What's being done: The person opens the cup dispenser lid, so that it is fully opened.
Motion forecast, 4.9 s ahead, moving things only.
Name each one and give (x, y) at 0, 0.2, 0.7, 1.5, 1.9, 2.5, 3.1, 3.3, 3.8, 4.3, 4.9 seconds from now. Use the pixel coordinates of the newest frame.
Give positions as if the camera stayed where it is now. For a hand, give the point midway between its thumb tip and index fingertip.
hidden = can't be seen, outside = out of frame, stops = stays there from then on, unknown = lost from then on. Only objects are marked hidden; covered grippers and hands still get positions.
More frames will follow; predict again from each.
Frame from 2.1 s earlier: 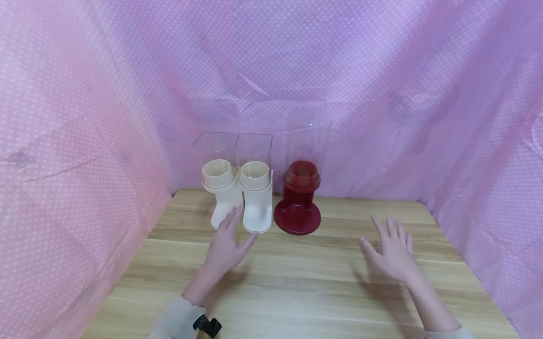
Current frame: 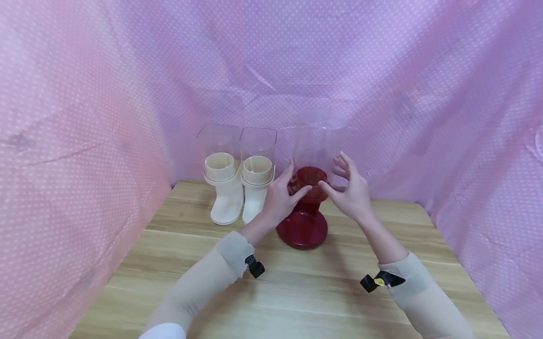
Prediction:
dark red cup dispenser stand: (305, 209) (305, 213) (305, 232) (300, 235) stops
clear round dispenser cover: (316, 151) (321, 155) (320, 171) (317, 179) (316, 178) (315, 181) (313, 182) stops
left hand: (300, 173) (302, 179) (299, 200) (286, 197) (290, 206) (287, 213) (287, 219) (287, 215) (290, 214) (295, 216) (297, 219)
right hand: (329, 168) (333, 174) (334, 194) (336, 199) (329, 201) (328, 207) (322, 208) (327, 206) (322, 204) (336, 146) (329, 143)

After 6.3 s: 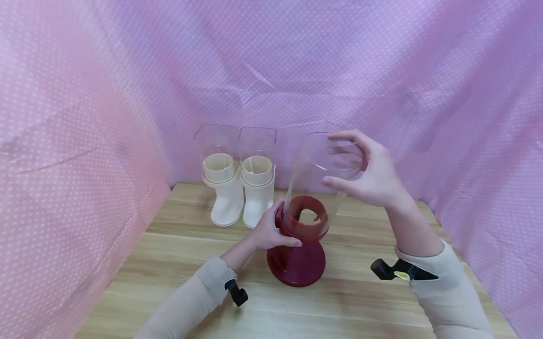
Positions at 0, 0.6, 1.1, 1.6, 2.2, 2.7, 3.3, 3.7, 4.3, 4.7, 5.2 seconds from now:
clear round dispenser cover: (322, 181) (364, 155) (382, 148) (379, 156) (367, 168) (357, 175) (350, 182) (345, 185) (340, 190) stops
left hand: (299, 224) (299, 224) (299, 225) (299, 224) (299, 223) (299, 223) (298, 222) (298, 222) (297, 211) (306, 208) (306, 206)
right hand: (325, 158) (386, 118) (399, 118) (390, 130) (373, 144) (363, 154) (352, 164) (348, 169) (342, 176) stops

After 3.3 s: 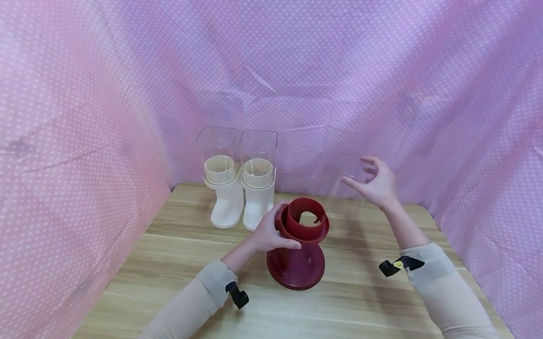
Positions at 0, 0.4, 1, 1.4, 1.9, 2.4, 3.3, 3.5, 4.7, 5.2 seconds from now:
dark red cup dispenser stand: (300, 244) (300, 244) (299, 243) (300, 243) (300, 238) (299, 237) (299, 231) (298, 229) (302, 212) (303, 204)
clear round dispenser cover: (350, 186) (346, 189) (341, 193) (340, 193) (340, 193) (339, 192) (340, 194) (340, 194) (345, 194) (348, 194)
left hand: (298, 225) (298, 225) (297, 213) (306, 211) (306, 208) (307, 208) (302, 203) (302, 200) (305, 184) (306, 177)
right hand: (352, 168) (348, 173) (342, 180) (341, 181) (341, 182) (341, 181) (341, 181) (341, 181) (348, 182) (351, 182)

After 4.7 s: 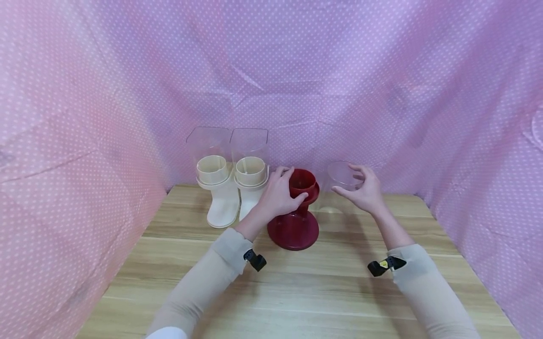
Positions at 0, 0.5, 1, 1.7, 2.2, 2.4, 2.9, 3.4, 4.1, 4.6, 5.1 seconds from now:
dark red cup dispenser stand: (296, 210) (297, 202) (296, 197) (297, 191) stops
cream cup dispenser stand: (252, 192) (252, 192) (252, 192) (252, 192) (252, 192) (252, 192) (255, 199) (252, 213) (297, 232) (307, 249) (304, 255)
clear flat-backed dispenser cover: (250, 152) (250, 152) (250, 152) (250, 152) (250, 152) (250, 152) (251, 154) (256, 160) (297, 180) (307, 196) (308, 199)
left hand: (299, 181) (299, 174) (298, 169) (275, 141) (240, 145) (240, 147) (239, 149) (245, 157) (282, 187) (292, 202) (293, 208)
right hand: (342, 177) (345, 177) (345, 177) (337, 161) (287, 155) (275, 153) (259, 155) (270, 164) (314, 190) (326, 206) (328, 211)

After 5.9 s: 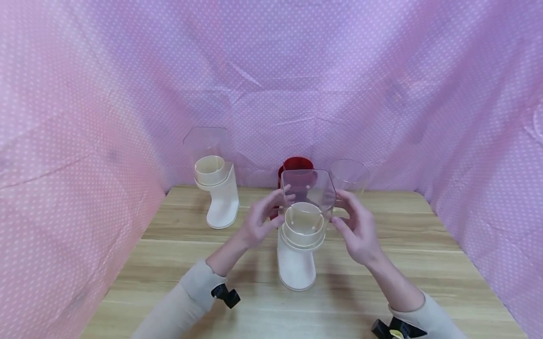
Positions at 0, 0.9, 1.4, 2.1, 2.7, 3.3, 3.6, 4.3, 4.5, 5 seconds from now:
clear flat-backed dispenser cover: (307, 201) (306, 199) (304, 196) (303, 194) (303, 195) (303, 194) (304, 196) (305, 196) (305, 197) (299, 193)
left hand: (286, 203) (285, 206) (284, 212) (288, 217) (287, 215) (287, 211) (290, 212) (292, 226) stops
right hand: (332, 206) (331, 201) (324, 195) (322, 195) (329, 198) (326, 194) (330, 199) (307, 163) (275, 182) (273, 193)

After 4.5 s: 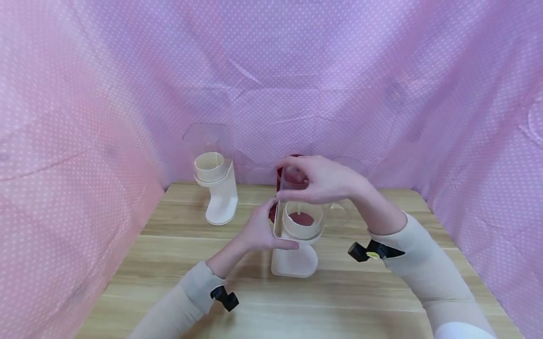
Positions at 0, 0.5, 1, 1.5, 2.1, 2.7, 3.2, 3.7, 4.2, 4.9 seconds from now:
clear flat-backed dispenser cover: (305, 195) (300, 192) (300, 190) (301, 191) (301, 193) (303, 192) (316, 172) (385, 136) (396, 156) (395, 166)
left hand: (292, 225) (290, 224) (288, 221) (290, 221) (290, 224) (291, 223) (288, 223) (295, 212) (302, 213) (300, 217)
right hand: (275, 181) (273, 191) (279, 187) (284, 184) (284, 188) (285, 188) (310, 144) (397, 104) (416, 117) (415, 130)

